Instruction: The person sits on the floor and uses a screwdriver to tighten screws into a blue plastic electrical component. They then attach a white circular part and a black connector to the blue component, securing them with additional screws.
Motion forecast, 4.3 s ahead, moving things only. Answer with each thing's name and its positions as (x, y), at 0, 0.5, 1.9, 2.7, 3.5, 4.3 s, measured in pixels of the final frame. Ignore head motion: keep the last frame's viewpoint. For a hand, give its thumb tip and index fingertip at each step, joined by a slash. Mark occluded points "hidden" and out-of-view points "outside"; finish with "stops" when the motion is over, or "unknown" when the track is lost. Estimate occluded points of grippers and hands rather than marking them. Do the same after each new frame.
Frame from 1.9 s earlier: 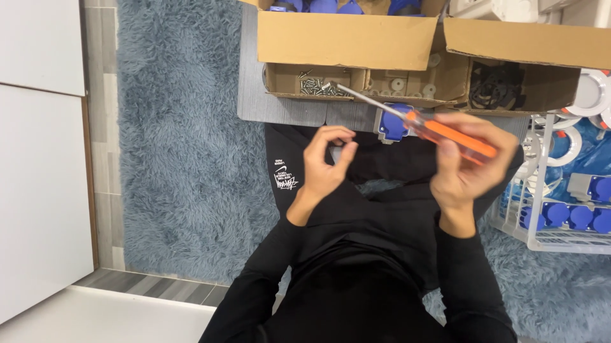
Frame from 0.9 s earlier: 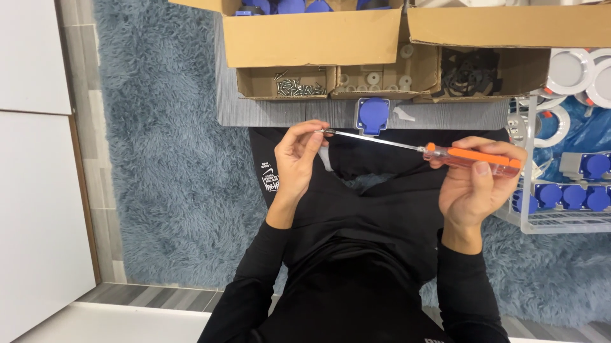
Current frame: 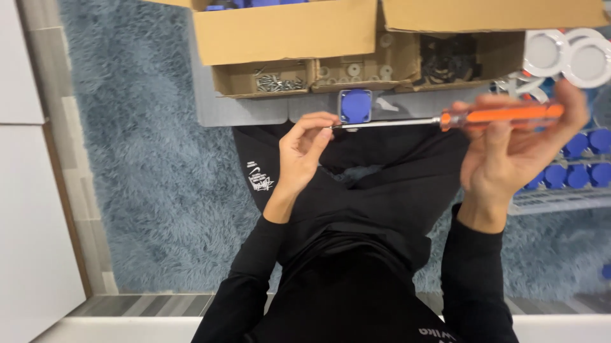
orange-handled screwdriver: (451, 120) (436, 99) (409, 97) stops
small metal screw: (331, 127) (374, 115) (374, 114) (375, 114) hidden (374, 116)
left hand: (329, 133)/(329, 123) (365, 129)/(361, 102) (367, 123)/(364, 98) stops
right hand: (492, 113)/(561, 88) (453, 100)/(516, 58) (409, 117)/(419, 56) (415, 112)/(425, 54) (377, 101)/(426, 48) (394, 89)/(426, 51)

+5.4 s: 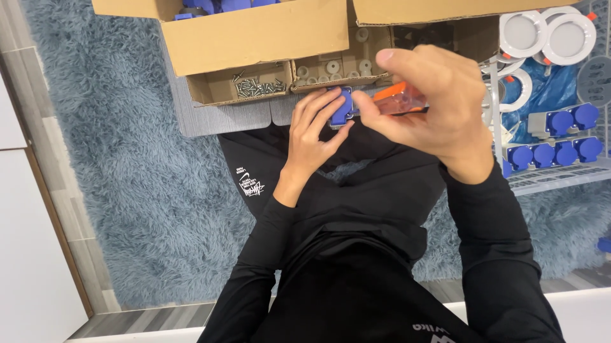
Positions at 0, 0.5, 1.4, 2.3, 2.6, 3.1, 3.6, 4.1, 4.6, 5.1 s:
orange-handled screwdriver: (387, 99) (381, 109) (381, 98) (375, 104) (372, 107) (373, 97) (377, 105) (373, 99) (368, 208) (328, 218)
left hand: (349, 122)/(343, 98) (349, 122)/(344, 99) (350, 122)/(344, 98) (350, 122)/(344, 98) (350, 122)/(343, 99) (351, 122)/(344, 99) (352, 122)/(344, 99) (346, 122)/(343, 98) (349, 117)/(342, 95) (356, 120)/(322, 93)
right hand: (361, 83)/(389, 53) (396, 130)/(373, 92) (357, 93)/(379, 57) (352, 95)/(366, 65) (380, 122)/(357, 88) (360, 111)/(365, 63) (375, 121)/(372, 82) (349, 117)/(379, 80) (365, 226)/(340, 193) (332, 215)/(327, 198)

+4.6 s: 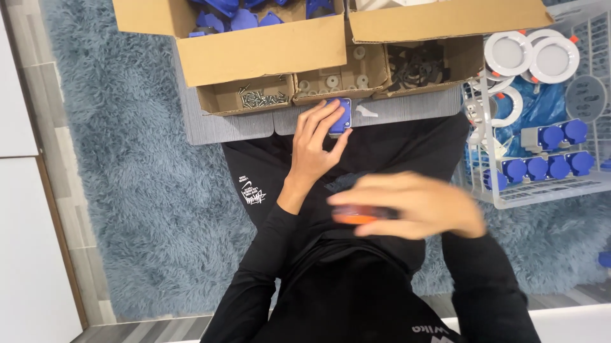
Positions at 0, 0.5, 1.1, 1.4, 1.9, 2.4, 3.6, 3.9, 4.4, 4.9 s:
orange-handled screwdriver: (368, 214) (328, 228) (351, 231) stops
assembled blue and white socket: (338, 116) (336, 118) (369, 157) (358, 157) (364, 156) (369, 154) (367, 159) (368, 157) (370, 160) (448, 163)
left hand: (350, 129)/(343, 108) (357, 131)/(324, 105) (366, 172)/(364, 140) (360, 179)/(350, 132) (365, 178)/(359, 143) (352, 170)/(345, 140) (350, 173)/(342, 136) (362, 181)/(354, 145) (356, 180)/(348, 142) (365, 188)/(364, 154)
right hand: (364, 230)/(340, 198) (332, 224)/(328, 207) (397, 143)/(367, 131) (362, 181)/(367, 144) (370, 163)/(363, 133) (366, 189)/(370, 131) (356, 174)/(353, 158) (363, 173)/(367, 127) (362, 193)/(361, 145) (434, 178)/(446, 133)

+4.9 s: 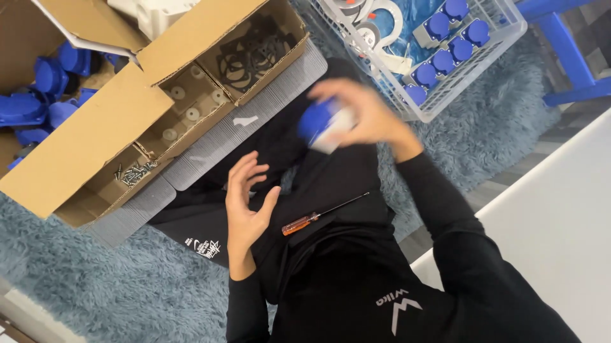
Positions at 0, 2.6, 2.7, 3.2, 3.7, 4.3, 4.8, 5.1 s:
assembled blue and white socket: (326, 125) (384, 31) stops
blue socket with flip lid: hidden hidden outside (171, 181) (167, 171) (146, 176) stops
black rubber gasket: hidden hidden hidden hidden hidden (241, 40) (222, 159) (209, 176)
right hand: (328, 143)/(317, 92) (317, 82)/(317, 72) (323, 61)/(323, 56) (238, 49)/(242, 37) (262, 39)/(257, 28) (252, 53)/(252, 40) (229, 152)/(227, 148) (223, 164)/(219, 160)

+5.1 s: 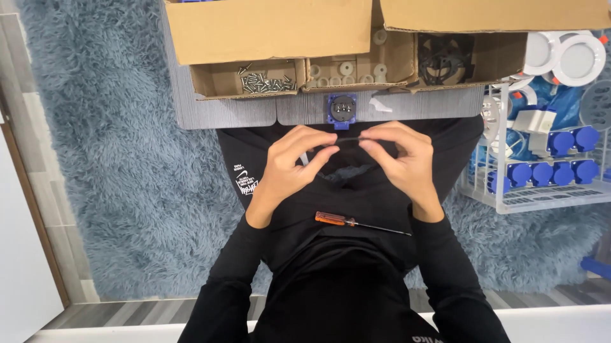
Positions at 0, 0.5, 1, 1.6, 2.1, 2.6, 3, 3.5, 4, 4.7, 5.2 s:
blue socket with flip lid: (342, 110) (342, 110) (342, 110) (344, 110) (344, 110) (343, 110) (343, 112) (344, 111) (343, 112) (345, 119) (335, 134)
black rubber gasket: (348, 140) (350, 131) (349, 111) (345, 107) (345, 108) (344, 109) (344, 112) (343, 112) (343, 114) (342, 120) (332, 133)
left hand: (334, 146)/(338, 136) (331, 135)/(340, 137) (331, 120)/(336, 117) (330, 113)/(338, 111) (331, 113)/(336, 110) (332, 115)/(335, 113) (331, 119)/(334, 120) (343, 133)/(329, 120) (344, 131)/(327, 104) (341, 136)/(326, 109) (343, 151)/(314, 117)
right hand: (362, 138)/(363, 133) (367, 120)/(374, 117) (359, 123)/(362, 117) (360, 115)/(357, 112) (358, 109)/(357, 107) (355, 114)/(352, 111) (358, 117)/(353, 116) (356, 119)/(353, 116) (354, 121)/(353, 118) (465, 35)/(460, 37) unknown

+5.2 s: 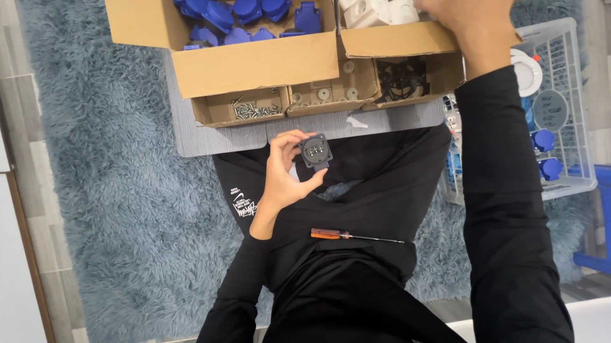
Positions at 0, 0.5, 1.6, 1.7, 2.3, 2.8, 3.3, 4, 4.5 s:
blue socket with flip lid: (315, 152) (303, 154) (313, 164) (318, 164) (322, 167) (322, 176) (313, 172) (289, 160) (287, 163)
white plastic socket housing: hidden hidden (329, 149) (328, 147) (326, 147) (321, 160) (315, 156) (305, 151) (306, 155)
left hand: (328, 170)/(298, 142) (320, 173)/(287, 144) (331, 178)/(303, 147) (336, 175)/(309, 148) (342, 182)/(311, 146) (333, 188)/(317, 148) (321, 177)/(307, 147) (290, 157)/(289, 138) (287, 162)/(288, 142)

